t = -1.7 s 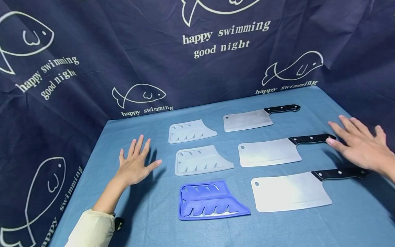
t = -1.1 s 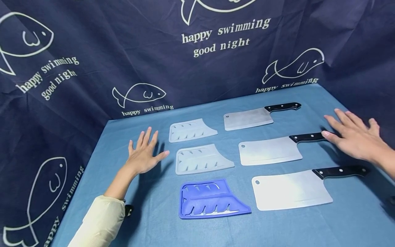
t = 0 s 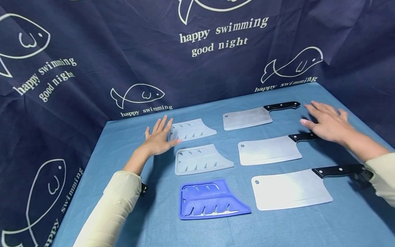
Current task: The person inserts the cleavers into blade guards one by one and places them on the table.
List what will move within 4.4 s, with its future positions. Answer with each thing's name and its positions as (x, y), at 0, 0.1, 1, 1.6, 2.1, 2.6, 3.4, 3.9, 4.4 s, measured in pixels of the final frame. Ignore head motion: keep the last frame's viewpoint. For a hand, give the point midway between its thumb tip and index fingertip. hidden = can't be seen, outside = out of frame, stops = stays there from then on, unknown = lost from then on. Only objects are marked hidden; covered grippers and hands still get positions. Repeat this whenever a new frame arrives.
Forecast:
left hand: (180, 129) (181, 128) (190, 125) unknown
right hand: (308, 109) (307, 108) (298, 100) (285, 100) (281, 103) (276, 105) (277, 108) (278, 108) (282, 107)

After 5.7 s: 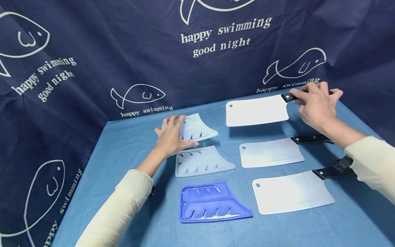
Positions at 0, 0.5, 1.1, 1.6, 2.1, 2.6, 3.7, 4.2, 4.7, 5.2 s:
steel cleaver with black handle: (267, 108) (271, 110) (276, 111) (272, 111) (267, 113) (264, 114) (263, 113) (264, 112) (260, 116) (248, 124)
translucent white blade guard: (191, 129) (186, 134) (186, 133) (187, 132) (189, 132) (190, 131) (191, 130) (190, 129) (193, 130) (202, 131)
right hand: (305, 95) (312, 94) (320, 96) (316, 95) (309, 97) (305, 98) (305, 96) (310, 95) (299, 99) (282, 105)

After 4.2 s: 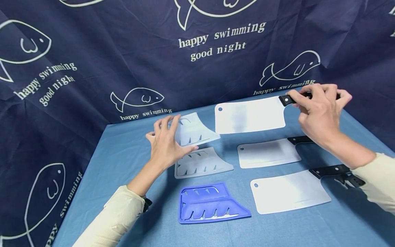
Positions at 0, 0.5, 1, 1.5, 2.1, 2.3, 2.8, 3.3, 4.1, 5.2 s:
steel cleaver with black handle: (260, 113) (256, 117) (245, 126) (230, 128) (223, 128) (223, 128) (223, 127) (223, 125) (222, 126) (221, 129)
translucent white blade guard: (189, 131) (192, 132) (200, 133) (209, 132) (216, 129) (216, 129) (216, 128) (217, 126) (215, 127) (214, 130)
left hand: (193, 131) (196, 132) (202, 134) (210, 132) (218, 130) (218, 130) (219, 128) (219, 126) (218, 126) (218, 131)
right hand: (303, 96) (293, 100) (277, 106) (260, 109) (253, 111) (252, 112) (251, 111) (250, 109) (248, 110) (243, 117)

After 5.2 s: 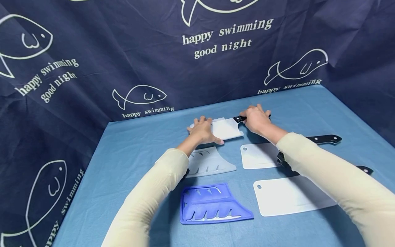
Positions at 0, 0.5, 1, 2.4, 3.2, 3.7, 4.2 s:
left hand: (221, 130) (221, 131) (220, 131) (210, 137) (201, 149) (198, 153) (202, 159)
right hand: (247, 117) (244, 119) (244, 119) (261, 122) (288, 126) (299, 130) (305, 138)

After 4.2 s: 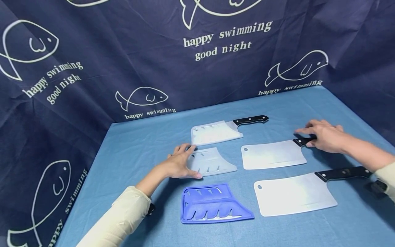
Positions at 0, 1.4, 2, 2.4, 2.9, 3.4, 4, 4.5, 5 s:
steel cleaver with black handle: (282, 153) (282, 153) (282, 150) (280, 141) (280, 134) (283, 134) (282, 134) (279, 136) (278, 135)
translucent white blade guard: (203, 163) (204, 163) (203, 160) (203, 153) (203, 148) (199, 147) stops
left hand: (203, 160) (204, 164) (202, 162) (202, 155) (200, 150) (196, 149) stops
right hand: (305, 138) (311, 142) (315, 138) (318, 131) (321, 123) (325, 123) (325, 121) (321, 123) (321, 123)

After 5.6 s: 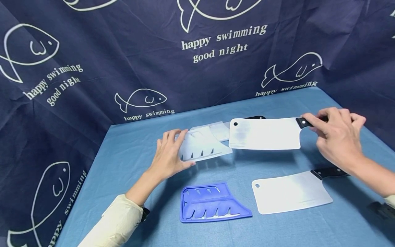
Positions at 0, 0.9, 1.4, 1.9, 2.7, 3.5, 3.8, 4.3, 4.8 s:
steel cleaver with black handle: (275, 134) (274, 135) (275, 137) (273, 138) (260, 139) (258, 137) (259, 141) (252, 140) (251, 139)
translucent white blade guard: (198, 145) (197, 145) (200, 147) (200, 147) (207, 145) (206, 145) (210, 151) (208, 145) (208, 146)
left hand: (195, 147) (195, 148) (196, 149) (196, 149) (202, 147) stops
right hand: (316, 121) (314, 123) (315, 124) (315, 125) (300, 126) (297, 123) (294, 121) (290, 127) (288, 126)

